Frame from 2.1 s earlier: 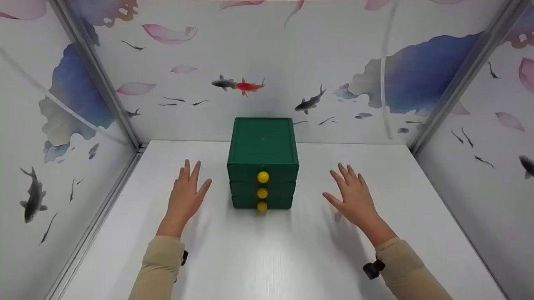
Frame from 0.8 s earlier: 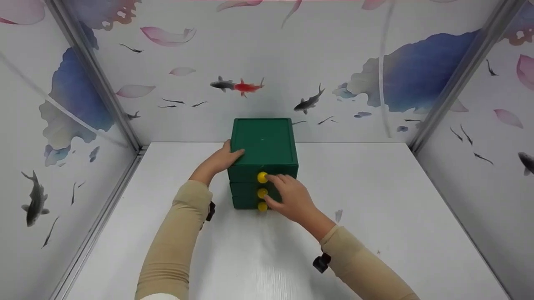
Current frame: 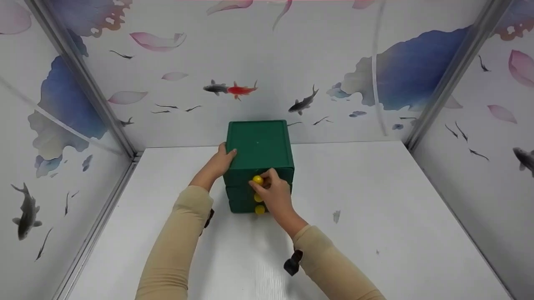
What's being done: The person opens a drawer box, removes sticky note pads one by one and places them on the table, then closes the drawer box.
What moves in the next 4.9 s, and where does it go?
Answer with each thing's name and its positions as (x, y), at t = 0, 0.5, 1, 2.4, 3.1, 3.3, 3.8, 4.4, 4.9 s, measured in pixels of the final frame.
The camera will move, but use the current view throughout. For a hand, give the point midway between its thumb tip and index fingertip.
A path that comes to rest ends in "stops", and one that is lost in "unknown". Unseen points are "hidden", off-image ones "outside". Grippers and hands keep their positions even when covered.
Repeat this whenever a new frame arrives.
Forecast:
green drawer with yellow knob: (259, 177) (260, 176) (266, 170) (267, 174) (268, 178) (268, 179) (268, 181) (268, 185) (269, 186)
right hand: (259, 182) (262, 181) (269, 175) (271, 184) (272, 190) (272, 192) (273, 197) (273, 204) (275, 205)

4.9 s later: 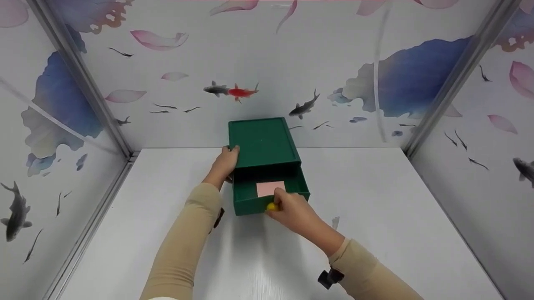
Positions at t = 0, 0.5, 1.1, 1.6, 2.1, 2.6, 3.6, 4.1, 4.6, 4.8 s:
right hand: (275, 210) (275, 217) (278, 223) (280, 229) (280, 230) (283, 231) (282, 202) (280, 195) stops

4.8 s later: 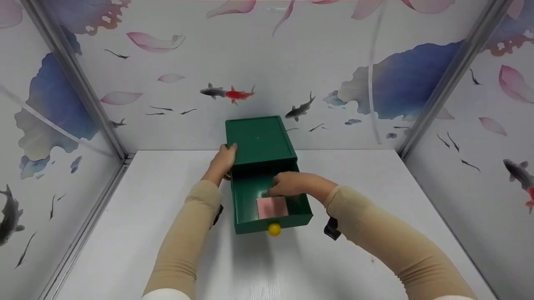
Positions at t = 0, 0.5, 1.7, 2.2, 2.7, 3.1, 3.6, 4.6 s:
pink sticky note pad: (272, 208) (271, 208) (272, 207) (272, 208) (275, 203) (282, 196) (302, 188) (321, 182)
right hand: (273, 195) (273, 198) (281, 198) (283, 205) (284, 200) (293, 191) (310, 182) (328, 175)

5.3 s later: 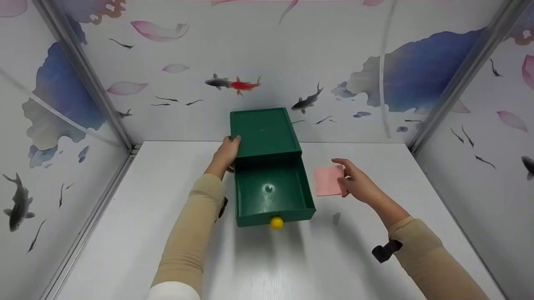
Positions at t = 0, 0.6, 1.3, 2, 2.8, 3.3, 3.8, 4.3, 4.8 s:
pink sticky note pad: (330, 181) (324, 184) (326, 185) (325, 186) (326, 188) stops
right hand: (337, 171) (329, 182) (329, 186) (330, 185) (333, 185) (335, 189) (337, 189) (337, 192) (332, 199)

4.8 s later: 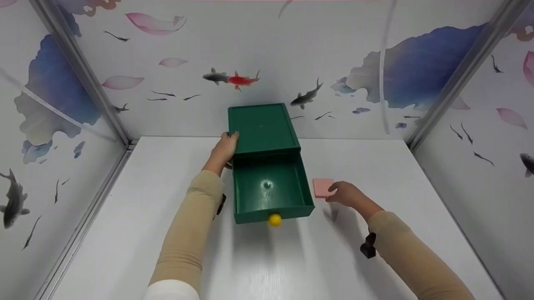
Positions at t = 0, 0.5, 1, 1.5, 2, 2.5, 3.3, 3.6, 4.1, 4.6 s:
right hand: (331, 196) (326, 205) (320, 213) (321, 221) (313, 220) (302, 210) stops

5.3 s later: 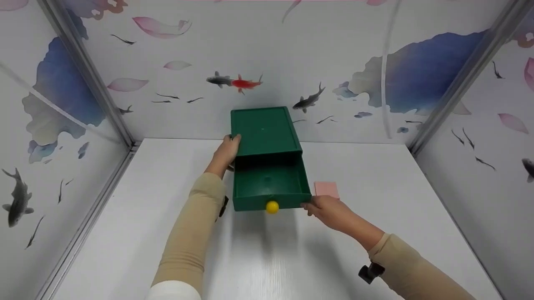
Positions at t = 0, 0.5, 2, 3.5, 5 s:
green drawer with yellow knob: (270, 184) (269, 181) (268, 172) (269, 167) (269, 167)
right hand: (305, 207) (303, 200) (299, 184) (300, 179) (275, 191)

